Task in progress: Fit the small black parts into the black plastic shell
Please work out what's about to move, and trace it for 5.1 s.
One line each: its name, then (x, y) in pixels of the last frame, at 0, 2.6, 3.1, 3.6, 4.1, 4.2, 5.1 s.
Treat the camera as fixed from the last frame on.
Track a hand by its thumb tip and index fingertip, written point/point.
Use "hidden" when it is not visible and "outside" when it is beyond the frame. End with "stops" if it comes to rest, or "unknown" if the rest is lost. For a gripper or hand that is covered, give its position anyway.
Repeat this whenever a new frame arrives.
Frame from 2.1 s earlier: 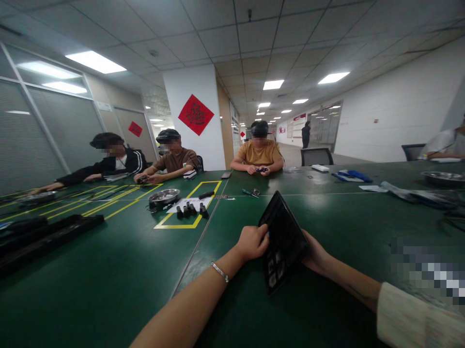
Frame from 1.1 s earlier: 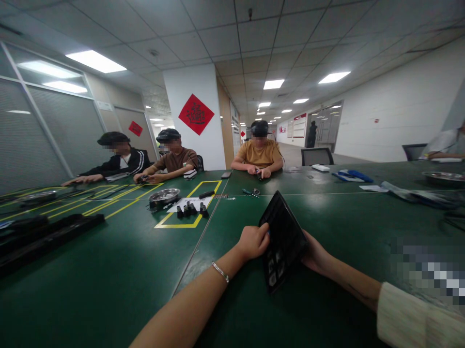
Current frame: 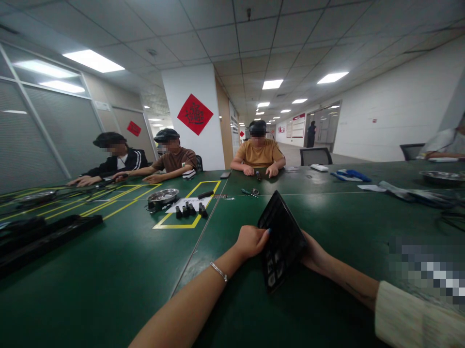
black plastic shell: (281, 242) (273, 246) (272, 253) (273, 253) (257, 257) (257, 257) (259, 248)
small black block with clear wrapping: hidden (295, 233) (294, 233) (293, 233) (266, 230) (267, 230) hidden
right hand: (292, 230)/(285, 232) (287, 240)/(297, 213) (287, 244)/(291, 216) (285, 245)/(291, 216) (264, 240)/(263, 214) (263, 242)/(265, 213) (217, 273)/(228, 240)

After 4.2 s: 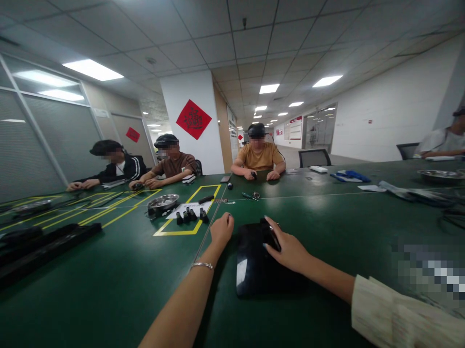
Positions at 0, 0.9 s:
black plastic shell: (262, 263) (264, 254)
right hand: (268, 247)/(268, 217) (221, 281)/(231, 246)

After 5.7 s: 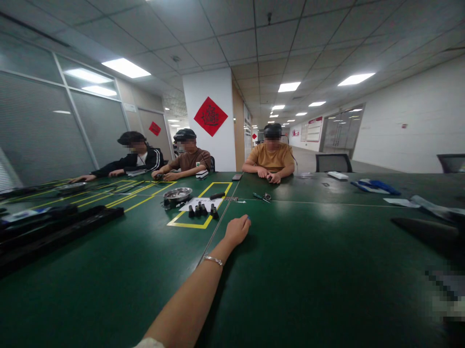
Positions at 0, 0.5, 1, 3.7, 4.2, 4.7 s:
small black block with clear wrapping: hidden hidden (418, 199) (241, 273) stops

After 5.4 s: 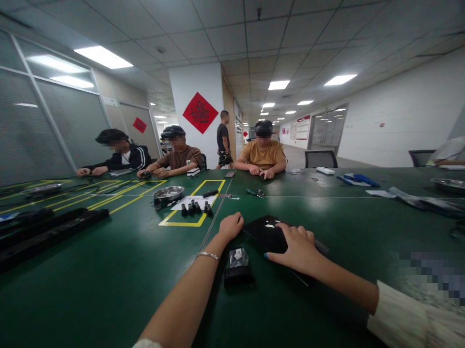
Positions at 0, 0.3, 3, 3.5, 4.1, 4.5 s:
black plastic shell: (280, 244) (286, 257) (290, 273) stops
right hand: (269, 254)/(277, 226) (265, 274)/(273, 241) unknown

